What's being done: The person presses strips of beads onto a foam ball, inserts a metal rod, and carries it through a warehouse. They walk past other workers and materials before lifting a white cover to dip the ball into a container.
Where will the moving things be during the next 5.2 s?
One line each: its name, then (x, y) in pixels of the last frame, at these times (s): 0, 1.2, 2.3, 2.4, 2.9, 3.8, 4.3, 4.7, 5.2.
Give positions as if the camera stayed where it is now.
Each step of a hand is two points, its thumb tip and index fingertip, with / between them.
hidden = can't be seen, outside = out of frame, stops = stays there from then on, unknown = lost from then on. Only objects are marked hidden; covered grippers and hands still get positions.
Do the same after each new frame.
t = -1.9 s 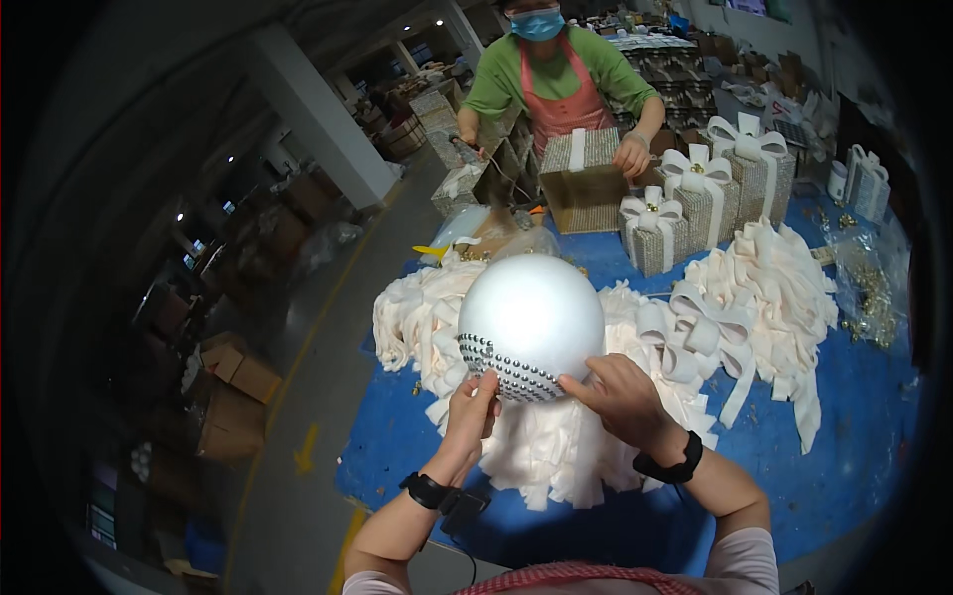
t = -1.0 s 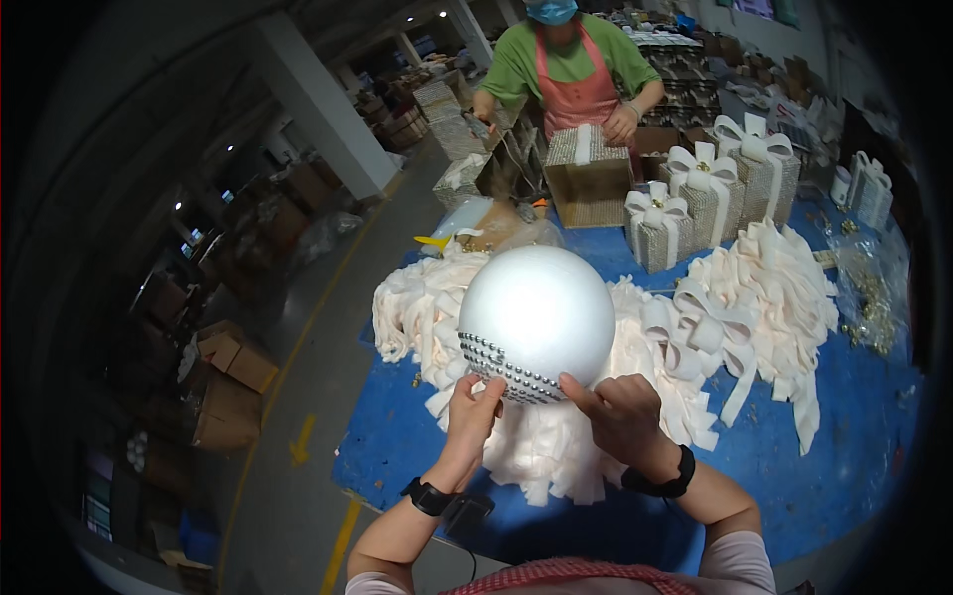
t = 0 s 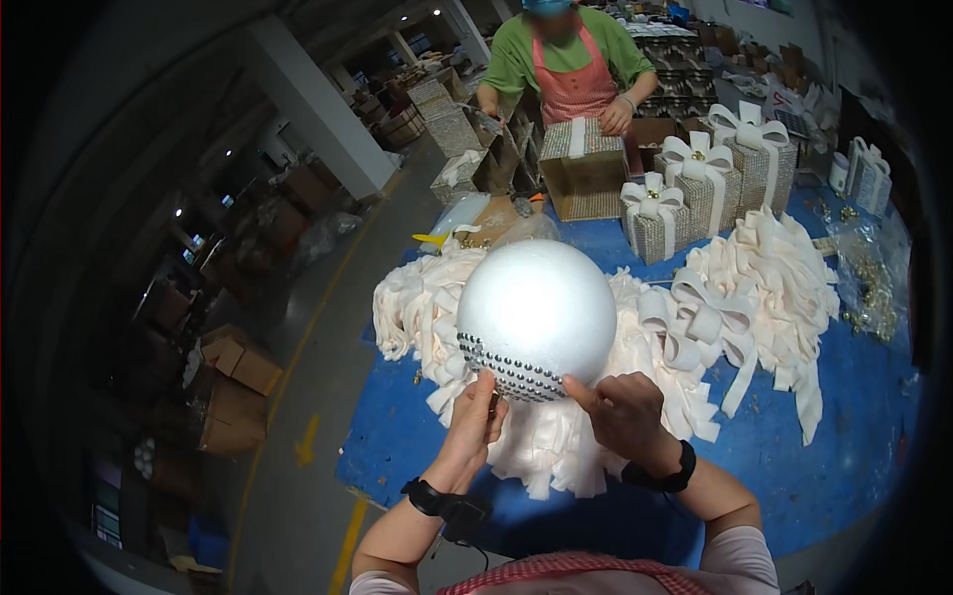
white foam ball with silver beads on a metal rod: (536, 320) (538, 316) (526, 363) (523, 370) (434, 444) (347, 474) (335, 475) (332, 486) (327, 487)
left hand: (486, 369)/(500, 396) (498, 381)/(501, 395) (517, 444)/(445, 393) (513, 448)/(443, 396) (440, 492)/(394, 434) (363, 520)/(317, 469) (358, 513)/(310, 466) (359, 523)/(311, 474) (362, 521)/(320, 476)
right hand: (593, 397)/(566, 381) (568, 394)/(573, 393) (548, 458)/(531, 450) (542, 462)/(530, 454) (440, 519)/(446, 512) (385, 532)/(380, 533) (378, 525)/(372, 526) (355, 532)/(354, 531) (326, 534)/(322, 530)

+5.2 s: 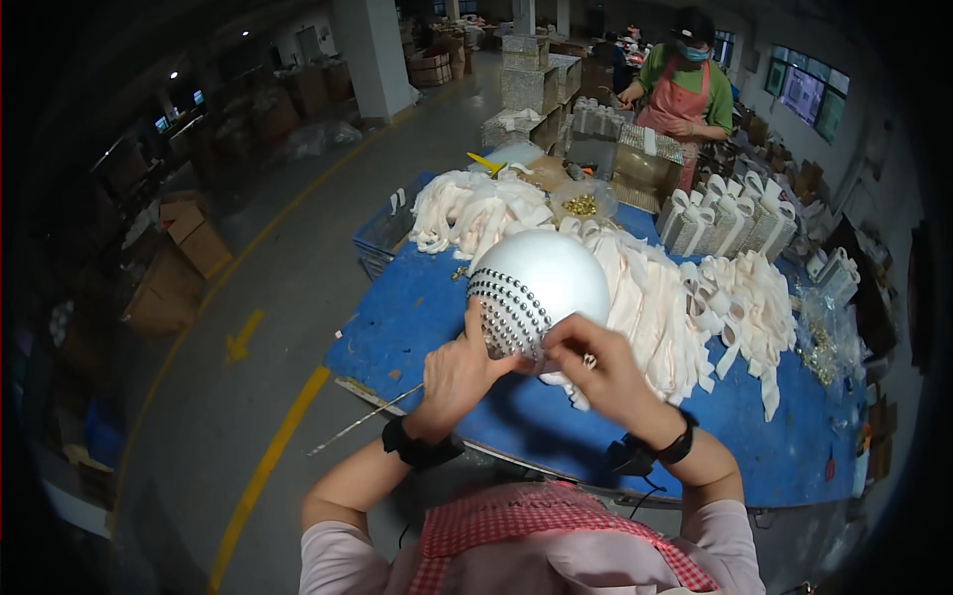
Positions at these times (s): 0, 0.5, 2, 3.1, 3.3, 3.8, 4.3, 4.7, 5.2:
white foam ball with silver beads on a metal rod: (538, 300) (523, 285) (523, 294) (501, 372) (492, 397) (412, 416) (337, 382) (312, 388) (295, 373)
left hand: (524, 366)/(472, 305) (489, 337)/(467, 324) (440, 333)/(477, 359) (443, 421)/(450, 431) (445, 452)/(453, 461) (376, 461)/(388, 476) (326, 425)/(326, 429) (304, 427)/(308, 425) (289, 421)/(296, 423)
right hand: (557, 352)/(551, 347) (534, 394)/(527, 371) (541, 382)/(535, 357) (550, 429)/(544, 408) (566, 453)/(557, 436) (458, 475)/(442, 448) (371, 446)/(356, 418) (343, 444)/(326, 415) (325, 420)/(307, 395)

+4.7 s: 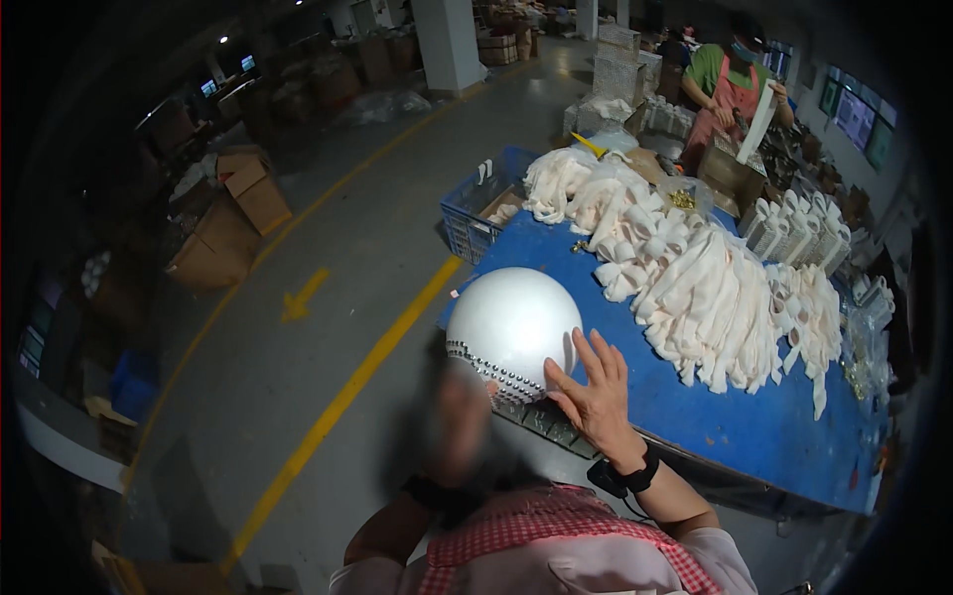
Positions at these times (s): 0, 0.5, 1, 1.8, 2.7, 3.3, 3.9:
white foam ball with silver beads on a metal rod: (514, 336) (477, 321) (322, 353) (260, 289) (316, 141) (374, 90) (423, 59)
left hand: (488, 382)/(482, 381) (452, 377)/(452, 380) (310, 393)/(314, 397) (247, 312)/(248, 317) (296, 154)/(294, 158) (363, 95)/(361, 98) (418, 62)/(415, 64)
right hand: (558, 396)/(555, 363) (528, 372)/(516, 343) (440, 319)/(451, 320) (316, 243)/(323, 244) (424, 210)/(426, 212) (455, 160)/(458, 164) (484, 126)/(488, 129)

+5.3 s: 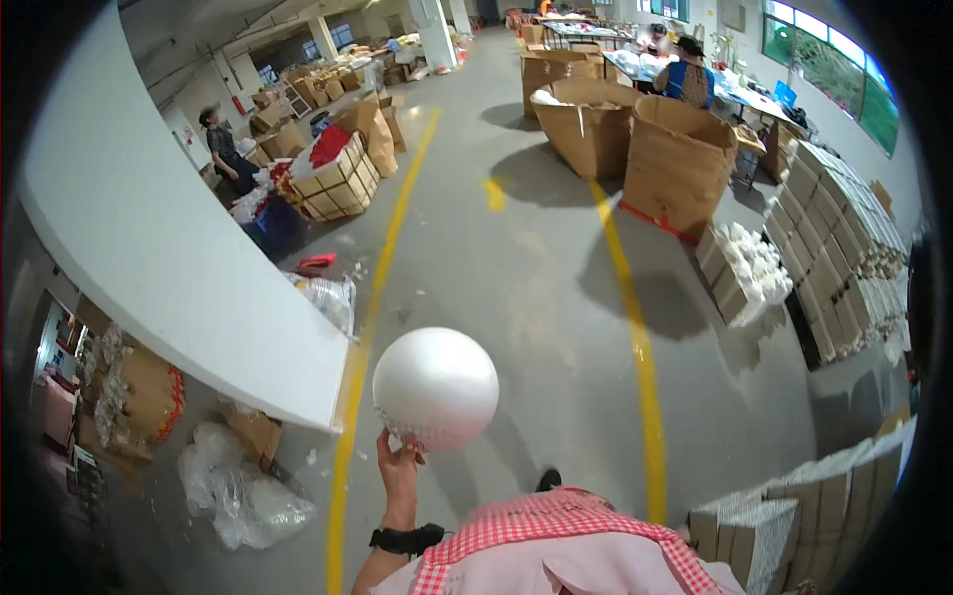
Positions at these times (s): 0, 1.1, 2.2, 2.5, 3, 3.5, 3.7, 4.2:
white foam ball with silver beads on a metal rod: (435, 388) (472, 109) (454, 70) (443, 65) (449, 53) (450, 49) (458, 44) (463, 36)
left hand: (410, 441)/(387, 428) (467, 115)/(452, 120) (448, 69)/(445, 73) (439, 65)/(437, 68) (444, 52)/(442, 55) (447, 48)/(444, 51) (453, 43)/(450, 45) (459, 36)/(457, 37)
right hand: (662, 521)/(663, 521) (601, 186)/(606, 188) (528, 110)/(528, 111) (502, 76)/(503, 78) (508, 99)/(510, 101) (489, 53)/(490, 54) (492, 57)/(493, 58) (489, 32)/(490, 33)

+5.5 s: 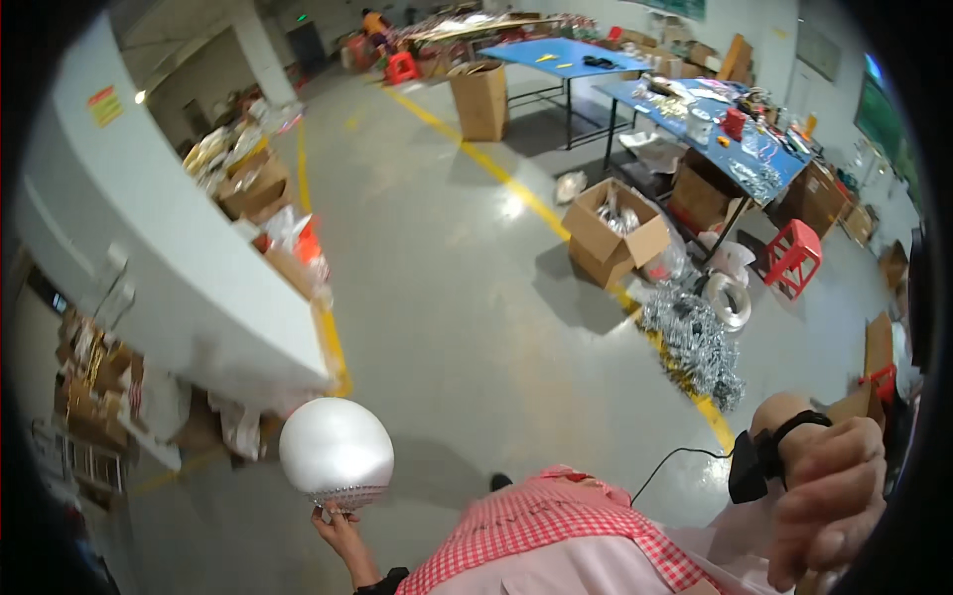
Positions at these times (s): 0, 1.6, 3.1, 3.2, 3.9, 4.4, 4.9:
white foam ball with silver beads on a metal rod: (337, 454) (333, 95) (317, 72) (316, 71) (304, 72) (307, 62) (310, 61)
left hand: (325, 495)/(324, 496) (323, 95)/(317, 100) (313, 72)/(311, 75) (313, 71)/(311, 75) (304, 72)/(302, 75) (305, 64)/(303, 66) (308, 61)/(307, 63)
right hand: (779, 566)/(808, 589) (448, 131)/(449, 133) (376, 82)/(377, 83) (377, 84)/(379, 85) (348, 65)/(347, 66) (346, 69)/(347, 69) (341, 59)/(341, 60)

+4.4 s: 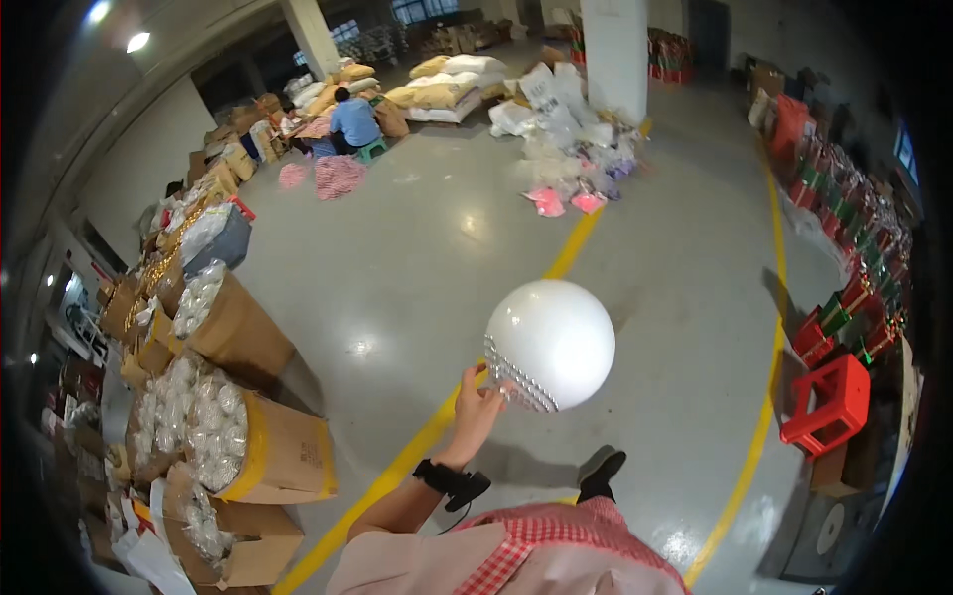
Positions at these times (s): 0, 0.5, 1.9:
white foam ball with silver beads on a metal rod: (549, 345) (655, 183) (698, 76)
left hand: (500, 386)/(482, 370) (645, 186)/(634, 190) (693, 75)/(688, 75)
right hand: (678, 513)/(680, 514) (765, 292)/(763, 294) (756, 149)/(755, 150)

